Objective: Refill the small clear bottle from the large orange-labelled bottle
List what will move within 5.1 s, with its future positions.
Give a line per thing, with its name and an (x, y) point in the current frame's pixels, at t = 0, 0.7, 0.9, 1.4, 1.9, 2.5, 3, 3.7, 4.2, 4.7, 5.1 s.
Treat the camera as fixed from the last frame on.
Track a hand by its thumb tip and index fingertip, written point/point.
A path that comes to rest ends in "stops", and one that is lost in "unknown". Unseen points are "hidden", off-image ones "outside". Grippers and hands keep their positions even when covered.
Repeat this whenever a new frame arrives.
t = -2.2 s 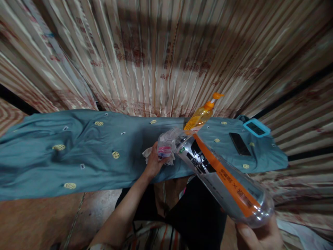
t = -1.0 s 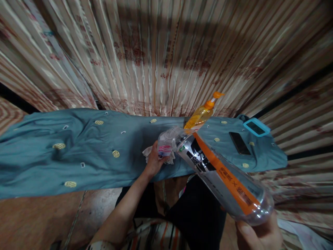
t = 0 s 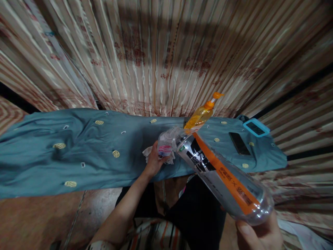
right hand: (232, 207)/(249, 188) (233, 207)/(248, 188) (233, 207)/(249, 187) (232, 207)/(249, 188) (234, 207)/(249, 187) (232, 208)/(249, 189) (233, 208)/(248, 188) (232, 212)/(251, 188) (233, 208)/(247, 186) (237, 212)/(245, 187) (239, 218)/(242, 190)

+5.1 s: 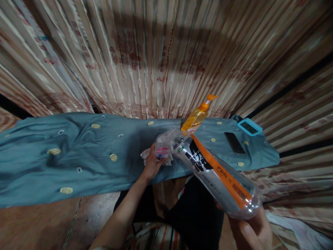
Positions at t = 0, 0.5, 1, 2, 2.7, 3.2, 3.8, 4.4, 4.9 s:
right hand: (235, 215)/(238, 188) (233, 212)/(238, 186) (232, 212)/(237, 190) (231, 212)/(235, 187) (225, 209)/(241, 187) (226, 208)/(241, 187) (230, 211)/(240, 188) (225, 207)/(242, 186) (229, 207)/(244, 184)

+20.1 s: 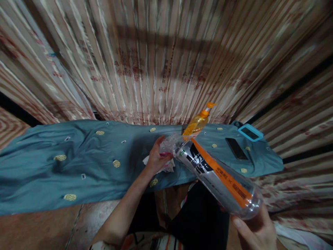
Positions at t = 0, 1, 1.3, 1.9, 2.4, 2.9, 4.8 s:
large clear bottle with orange label: (217, 178) (218, 179) (218, 180) (219, 178) (220, 179) (220, 179) (224, 180)
right hand: (228, 206)/(242, 186) (232, 207)/(246, 187) (232, 207)/(245, 187) (233, 205)/(248, 183) (231, 207)/(248, 183) (230, 206)/(248, 183) (233, 206)/(256, 183)

